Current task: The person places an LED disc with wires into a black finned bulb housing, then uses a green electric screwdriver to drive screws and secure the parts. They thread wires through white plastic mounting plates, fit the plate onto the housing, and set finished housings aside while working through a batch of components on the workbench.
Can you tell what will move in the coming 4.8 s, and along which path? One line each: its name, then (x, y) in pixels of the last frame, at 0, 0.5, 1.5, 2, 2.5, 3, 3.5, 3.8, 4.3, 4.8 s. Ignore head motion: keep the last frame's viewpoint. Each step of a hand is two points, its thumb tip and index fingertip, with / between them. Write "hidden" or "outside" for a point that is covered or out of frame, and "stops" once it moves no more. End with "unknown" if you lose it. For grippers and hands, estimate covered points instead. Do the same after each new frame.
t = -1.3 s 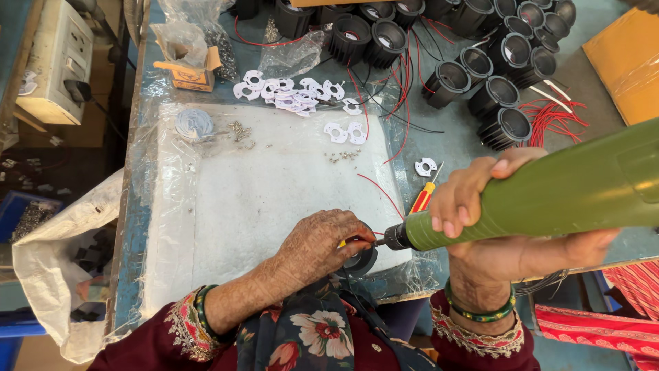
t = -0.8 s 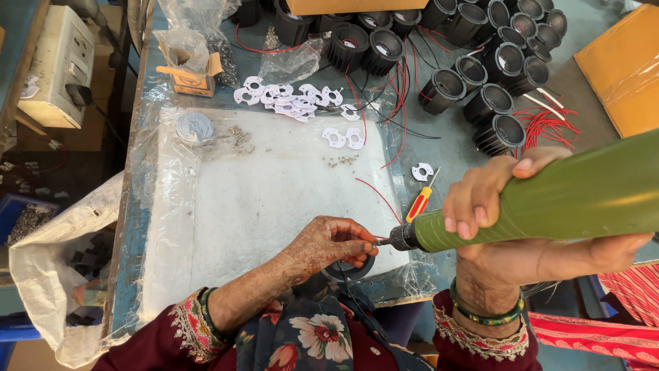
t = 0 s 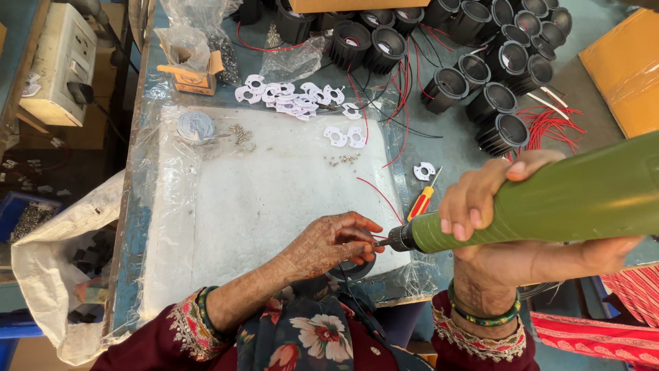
green electric screwdriver: (541, 203) (533, 205) (528, 212) (527, 212) (507, 195) (497, 190) (472, 220) (465, 224) (468, 225) (475, 226)
left hand: (366, 245)/(378, 233) (351, 281)/(352, 248) (354, 280)/(353, 254) (355, 281)/(354, 257) (332, 251)/(334, 215) (343, 234)/(346, 221) (325, 272)/(351, 218) (340, 291)/(368, 224) stops
right hand: outside/(513, 184) (650, 251)/(506, 195) (621, 256)/(497, 200) (629, 257)/(498, 200) (628, 231)/(488, 181) (613, 227)/(476, 174) (481, 263)/(418, 208) (488, 271)/(414, 210) (489, 271)/(418, 208) (505, 274)/(424, 208)

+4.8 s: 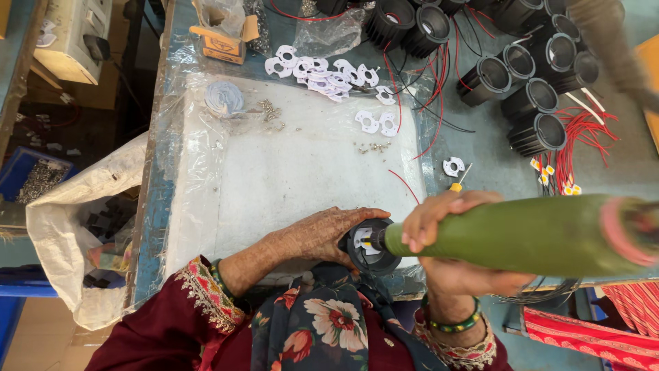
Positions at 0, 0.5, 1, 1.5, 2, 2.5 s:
green electric screwdriver: (515, 235) (572, 213) (584, 173) (566, 189) (561, 190) (561, 189)
black finned bulb housing with LED disc and wires: (373, 245) (370, 245) (364, 242) (358, 246) stops
left hand: (354, 279)/(390, 216) (351, 286)/(376, 215) (367, 266)/(360, 237) (358, 282)/(359, 234) stops
right hand: (544, 289)/(458, 209) outside/(549, 196) (603, 231)/(516, 164) (575, 237)/(500, 176) (591, 239)/(507, 174) (599, 234)/(515, 171)

